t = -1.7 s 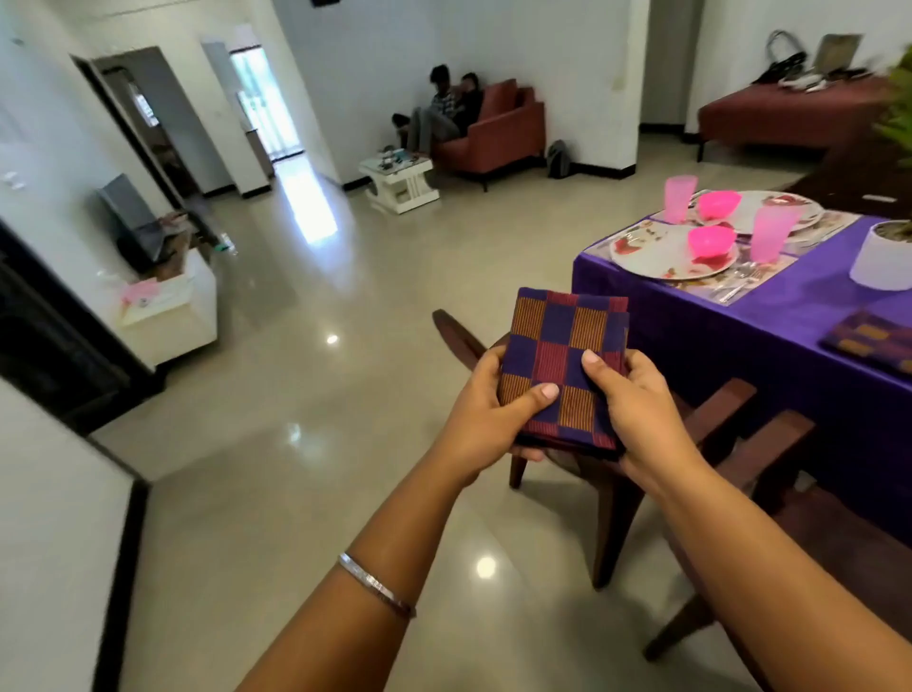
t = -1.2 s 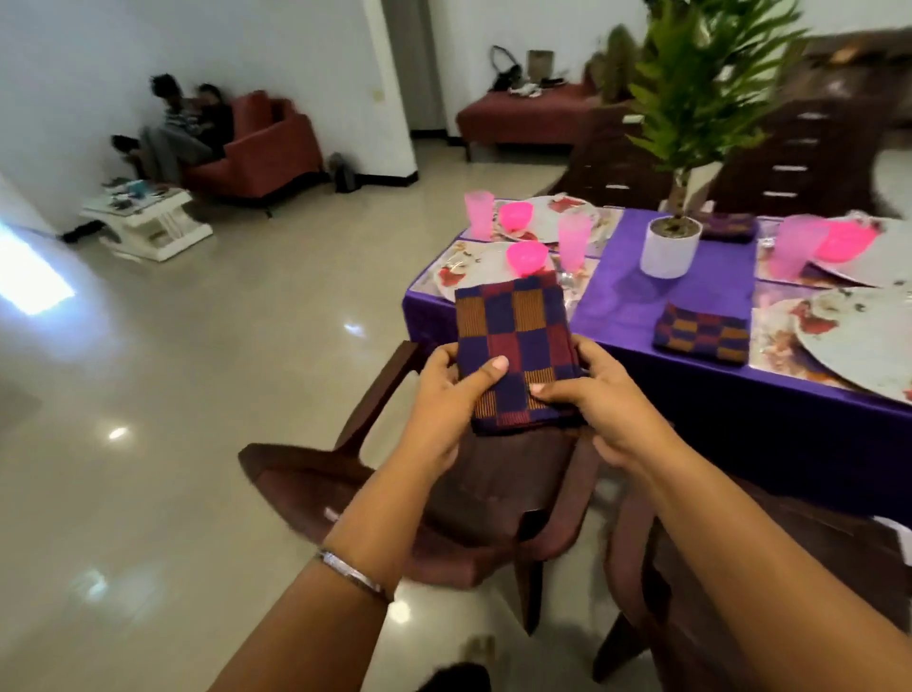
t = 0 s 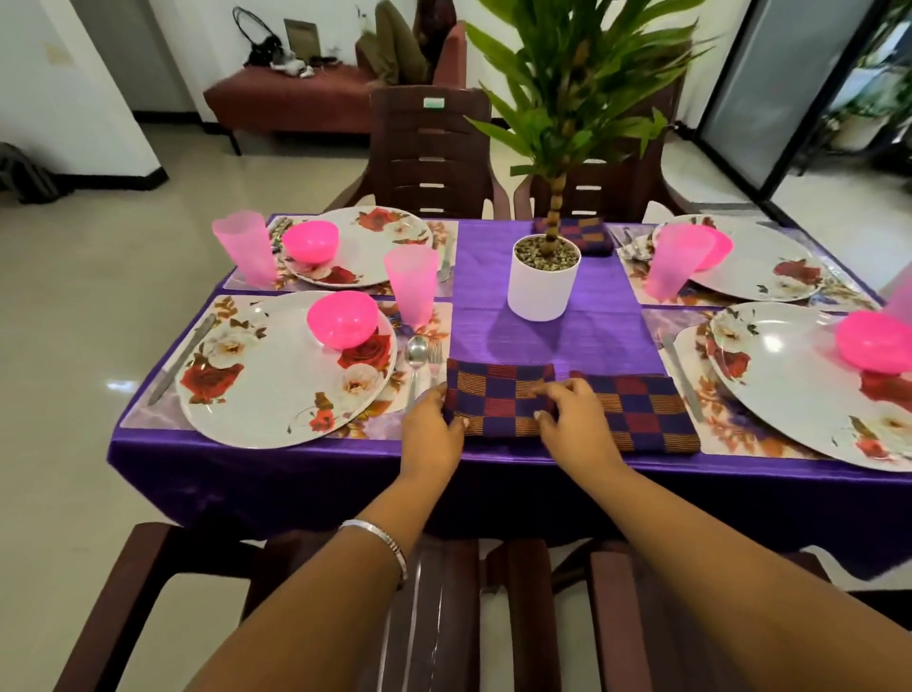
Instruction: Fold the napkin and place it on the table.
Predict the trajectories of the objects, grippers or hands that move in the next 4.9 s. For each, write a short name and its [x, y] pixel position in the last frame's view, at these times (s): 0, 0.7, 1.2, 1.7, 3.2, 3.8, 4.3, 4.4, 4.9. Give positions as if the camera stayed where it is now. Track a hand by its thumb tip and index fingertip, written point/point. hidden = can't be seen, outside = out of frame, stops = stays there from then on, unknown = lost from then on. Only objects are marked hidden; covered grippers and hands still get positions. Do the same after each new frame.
left hand: [460, 419]/[456, 388] [497, 432]/[487, 418] unknown
right hand: [540, 412]/[538, 386] [585, 429]/[580, 406] unknown

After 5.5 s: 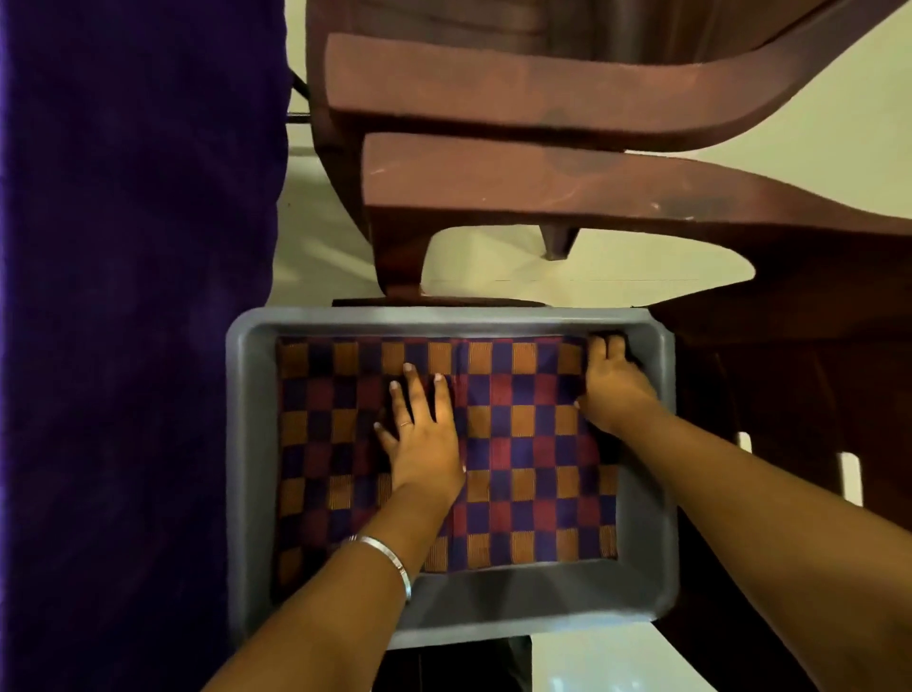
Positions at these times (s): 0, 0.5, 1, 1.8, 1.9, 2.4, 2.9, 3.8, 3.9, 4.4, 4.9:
checkered cloth napkin: [449, 454] [413, 479] outside hidden hidden hidden hidden hidden hidden hidden hidden
left hand: [460, 461]/[433, 371] [524, 460]/[497, 460] outside unknown
right hand: [579, 401]/[600, 341] [553, 493]/[565, 481] unknown

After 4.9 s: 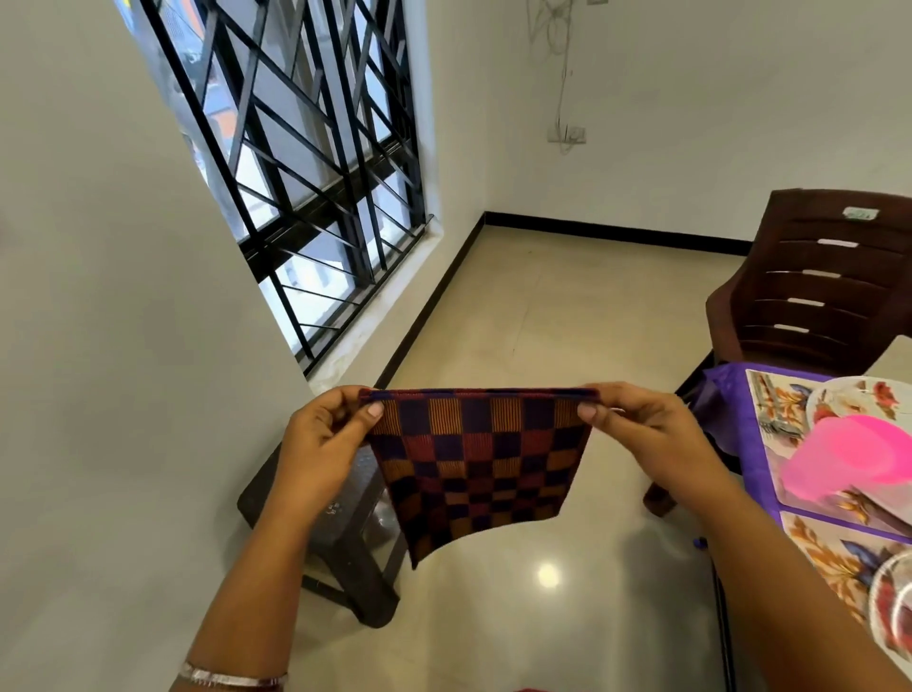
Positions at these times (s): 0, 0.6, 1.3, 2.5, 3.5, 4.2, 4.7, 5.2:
checkered cloth napkin: [477, 459] [504, 461] [502, 500] [494, 424] [504, 266] [500, 264] [537, 372] [492, 328]
left hand: [375, 407]/[385, 396] [376, 387]/[387, 379] [461, 356]/[508, 319] [423, 377]/[434, 367] [313, 187]/[362, 195] [342, 193]/[337, 165] [509, 334]/[533, 304] [466, 281]/[482, 251]
right hand: [581, 412]/[568, 408] [613, 342]/[595, 342] [572, 283]/[588, 278] [566, 386]/[549, 377] [646, 201]/[635, 179] [621, 192]/[615, 155] [552, 233]/[531, 178] [536, 330]/[526, 316]

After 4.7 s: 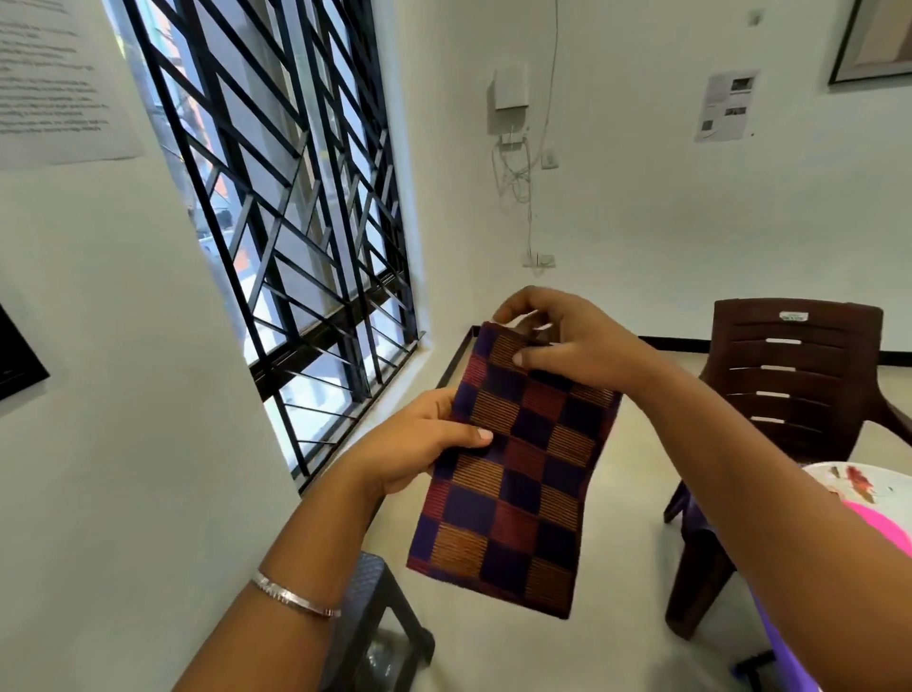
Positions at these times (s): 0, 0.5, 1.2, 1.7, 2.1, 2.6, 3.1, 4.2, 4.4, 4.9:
checkered cloth napkin: [516, 468] [476, 433] [476, 441] [506, 448] [690, 503] outside outside outside outside outside
left hand: [490, 438]/[508, 411] [453, 396]/[464, 371] [414, 417]/[423, 415] [445, 391]/[493, 418] [652, 502]/[661, 464] outside outside outside outside outside
right hand: [516, 357]/[496, 319] [512, 432]/[505, 421] [537, 428]/[522, 419] [581, 440]/[554, 439] [736, 496]/[726, 479] outside unknown

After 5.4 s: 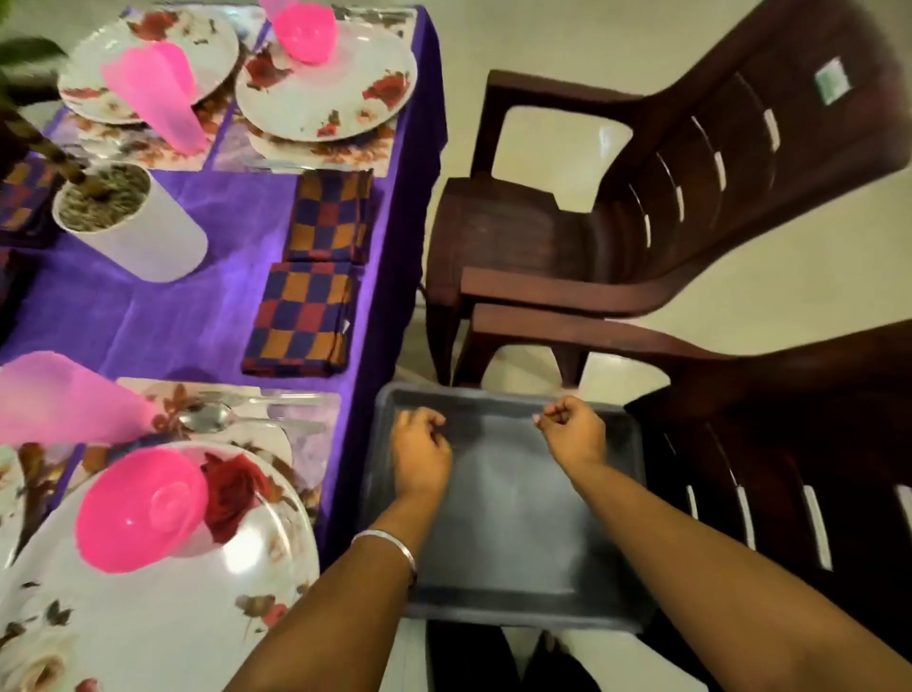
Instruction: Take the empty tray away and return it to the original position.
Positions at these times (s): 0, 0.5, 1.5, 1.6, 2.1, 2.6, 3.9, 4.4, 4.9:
gray plastic tray: [506, 507] [501, 499] [533, 497] [549, 492] [470, 486] hidden outside outside outside
left hand: [431, 441]/[439, 424] [397, 498]/[355, 466] [466, 454]/[378, 419] [471, 461]/[378, 427] unknown
right hand: [539, 420]/[547, 419] [589, 524]/[651, 504] [671, 569]/[675, 563] [691, 559]/[694, 552] [905, 406]/[901, 375] unknown

